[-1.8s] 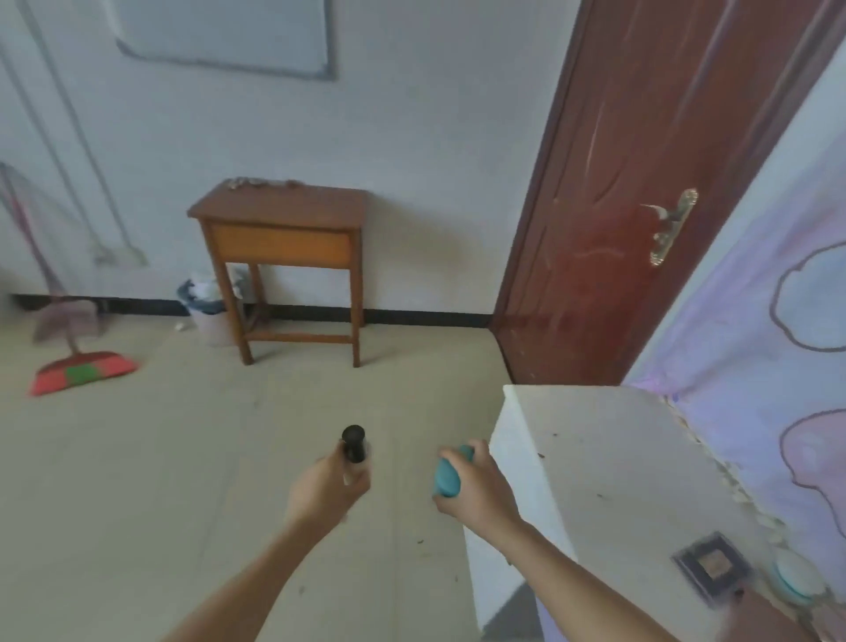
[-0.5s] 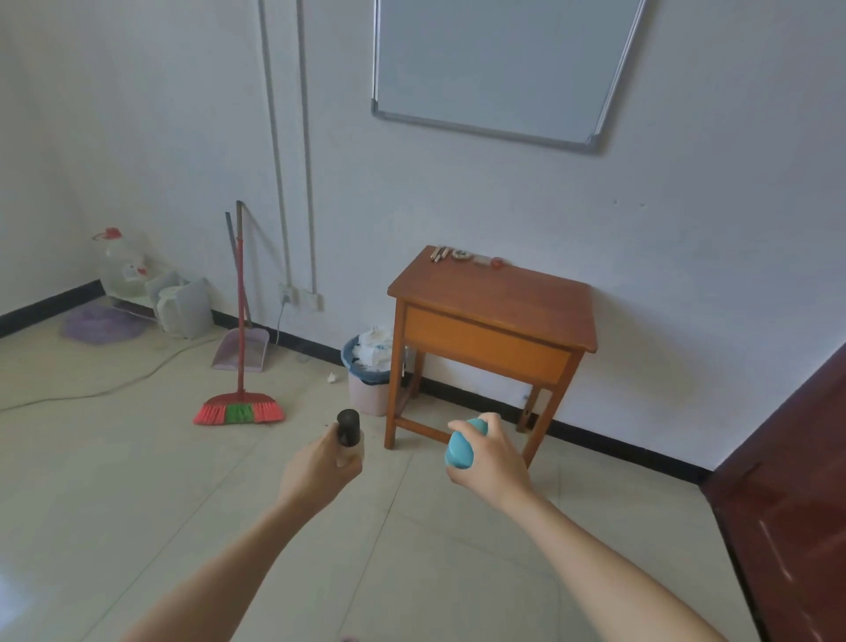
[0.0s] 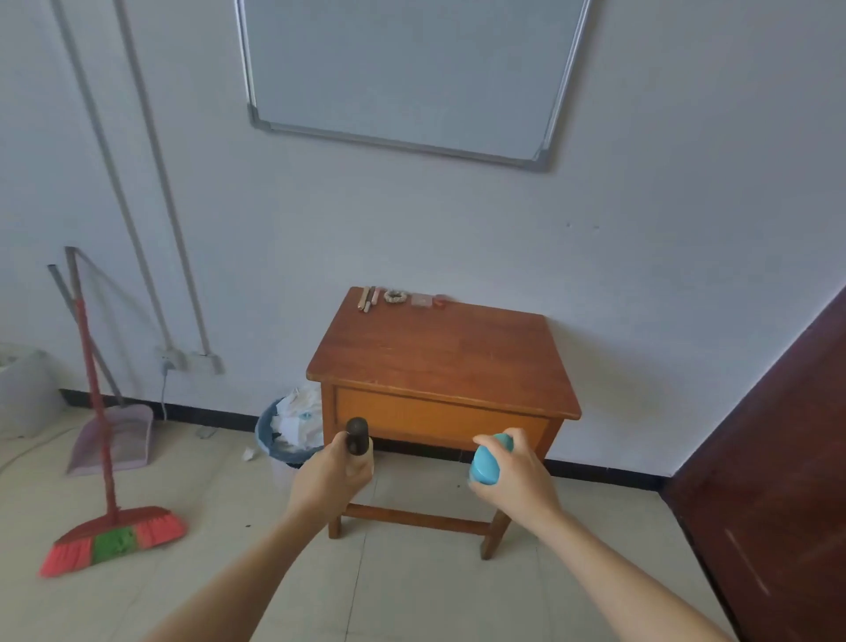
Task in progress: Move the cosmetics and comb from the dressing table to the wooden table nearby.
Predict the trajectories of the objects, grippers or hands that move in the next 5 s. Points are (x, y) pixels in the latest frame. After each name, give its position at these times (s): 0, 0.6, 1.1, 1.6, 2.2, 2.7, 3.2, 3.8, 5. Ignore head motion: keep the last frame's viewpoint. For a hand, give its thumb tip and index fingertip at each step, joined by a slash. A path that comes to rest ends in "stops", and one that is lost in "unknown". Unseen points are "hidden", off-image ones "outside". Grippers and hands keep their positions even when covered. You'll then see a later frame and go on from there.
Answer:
foundation bottle with black cap: (370, 486) (405, 331) (442, 295) (457, 295) (457, 295) (457, 292) (457, 292) (457, 292) hidden
teal jar: (490, 459) (478, 340) (484, 306) (482, 310) (473, 306) (473, 304) (473, 304) (473, 304) hidden
right hand: (466, 479)/(473, 436) (465, 346)/(469, 322) (471, 309)/(476, 292) (472, 313)/(474, 296) (465, 311)/(467, 294) (474, 308)/(477, 288) (479, 326)/(485, 308) (486, 369)/(511, 357) unknown

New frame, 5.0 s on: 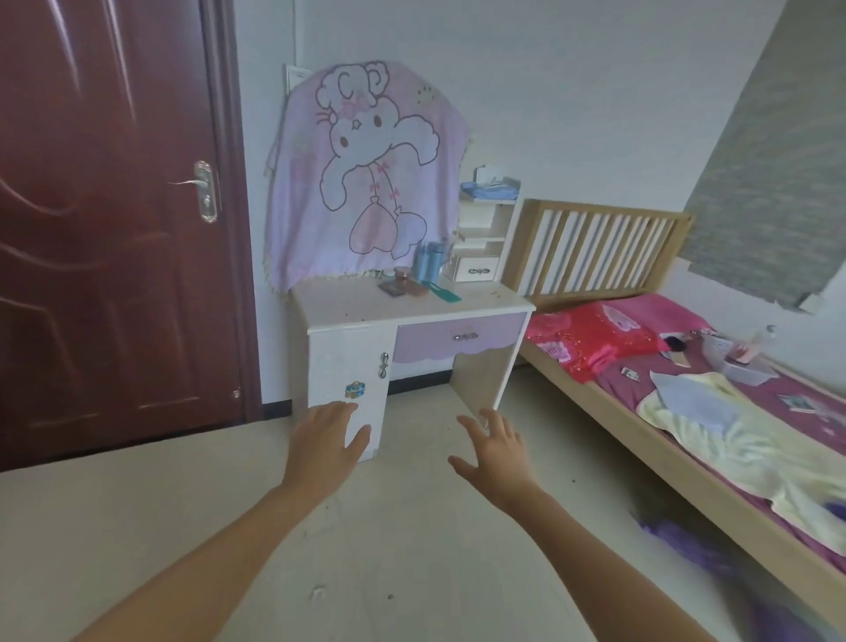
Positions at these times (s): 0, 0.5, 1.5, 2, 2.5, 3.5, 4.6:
dark makeup palette with label: (391, 289) (391, 289) (391, 289) (391, 289) (392, 289) (371, 290) (401, 372)
pink rectangular makeup case: (414, 289) (414, 289) (414, 289) (414, 289) (409, 287) (405, 285) (375, 335)
left hand: (362, 422)/(353, 403) (412, 337)/(406, 330) (400, 288)/(392, 287) (392, 284)/(385, 284) (407, 295)/(390, 289) (382, 292)/(361, 283) (411, 371)/(391, 373)
right hand: (448, 452)/(458, 409) (477, 364)/(483, 341) (441, 293)/(439, 282) (422, 290)/(422, 282) (410, 292)/(408, 285) (408, 290)/(401, 281) (390, 345)/(363, 334)

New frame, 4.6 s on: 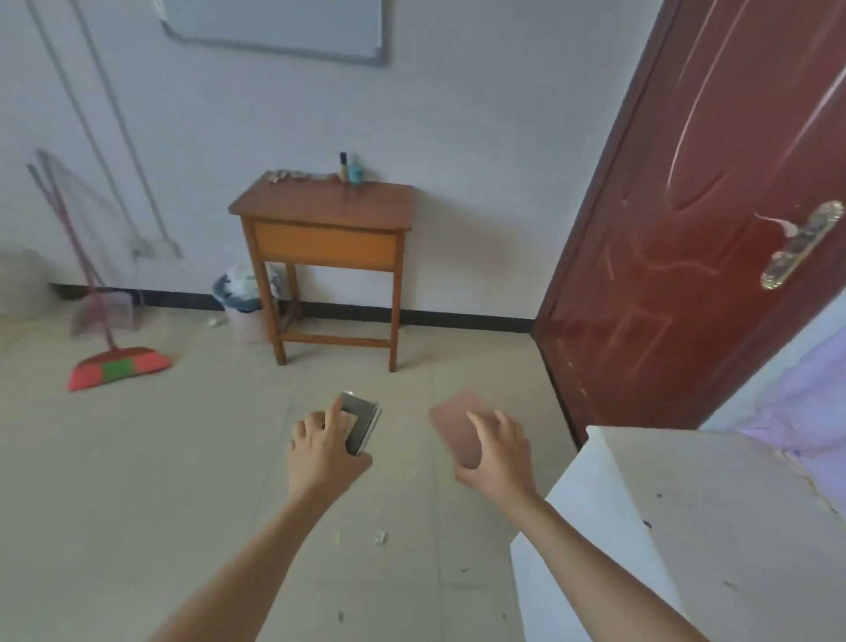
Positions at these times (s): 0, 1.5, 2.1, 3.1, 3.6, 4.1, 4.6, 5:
dark makeup palette with label: (353, 424) (117, 246) (220, 216) (292, 184) (309, 184) (319, 186) stops
pink rectangular makeup case: (465, 428) (223, 238) (291, 219) (332, 187) (343, 187) stops
left hand: (361, 451)/(339, 393) (130, 259)/(97, 227) (225, 225)/(212, 200) (293, 190)/(292, 174) (304, 190)/(312, 177) (311, 190)/(325, 181) (313, 190)/(319, 183) (307, 183)/(314, 176)
right hand: (452, 460)/(467, 409) (219, 262)/(225, 228) (284, 237)/(295, 214) (325, 196)/(337, 185) (341, 197)/(345, 185) (350, 197)/(345, 187) (346, 194)/(344, 184) (345, 186)/(347, 178)

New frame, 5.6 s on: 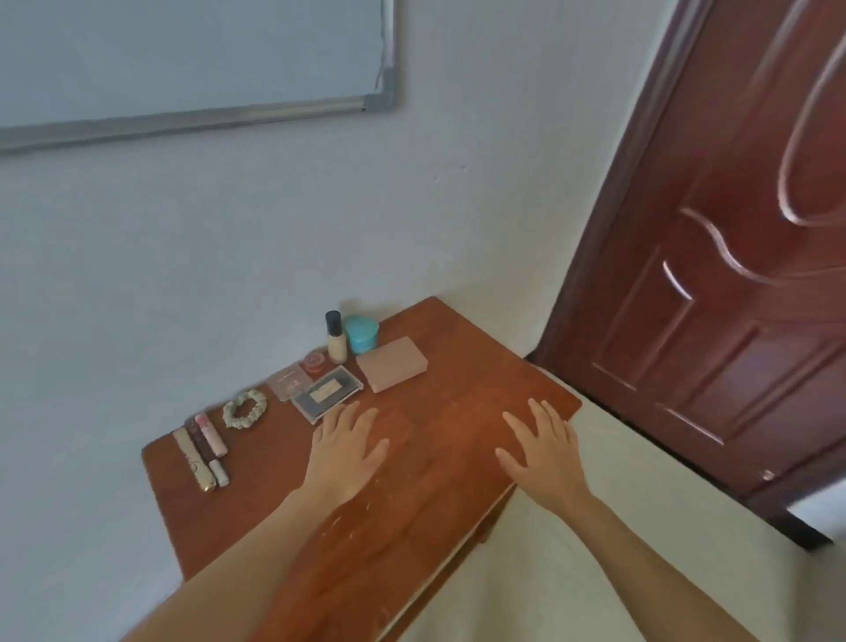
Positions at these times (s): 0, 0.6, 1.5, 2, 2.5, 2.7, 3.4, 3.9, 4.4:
left hand: (385, 432)/(376, 403) outside unknown
right hand: (495, 445)/(502, 407) outside unknown

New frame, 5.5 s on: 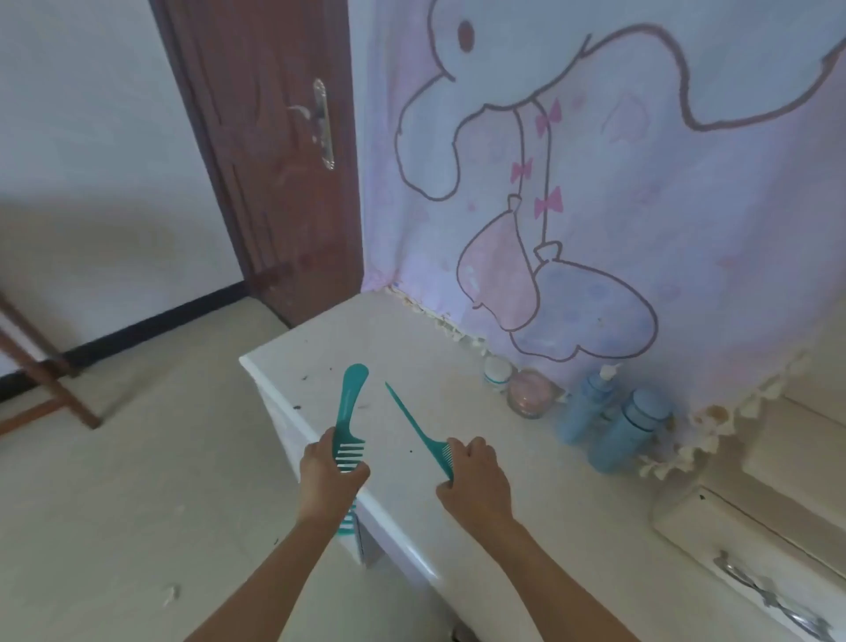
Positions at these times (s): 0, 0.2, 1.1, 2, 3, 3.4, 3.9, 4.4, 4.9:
teal wide-tooth comb: (348, 449) (225, 473) outside outside outside outside outside stops
teal tail comb: (435, 447) (325, 449) outside outside outside outside outside outside outside
left hand: (357, 463)/(356, 439) (239, 488)/(229, 458) outside outside outside outside outside outside outside
right hand: (448, 474)/(447, 438) (339, 472)/(337, 435) outside outside outside outside outside outside outside

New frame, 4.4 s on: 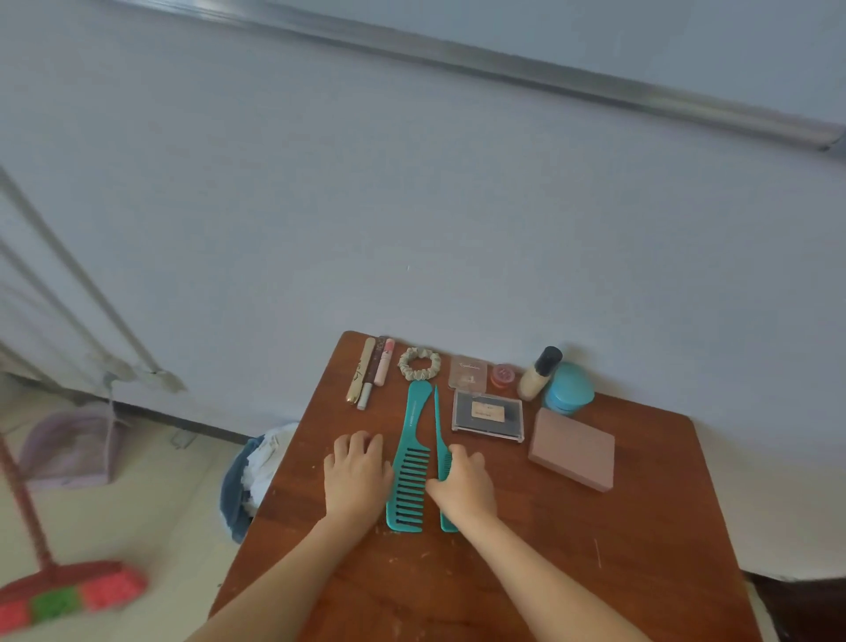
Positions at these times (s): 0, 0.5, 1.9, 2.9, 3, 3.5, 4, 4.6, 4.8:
right hand: (428, 472)/(447, 440) (458, 455)/(468, 425) unknown

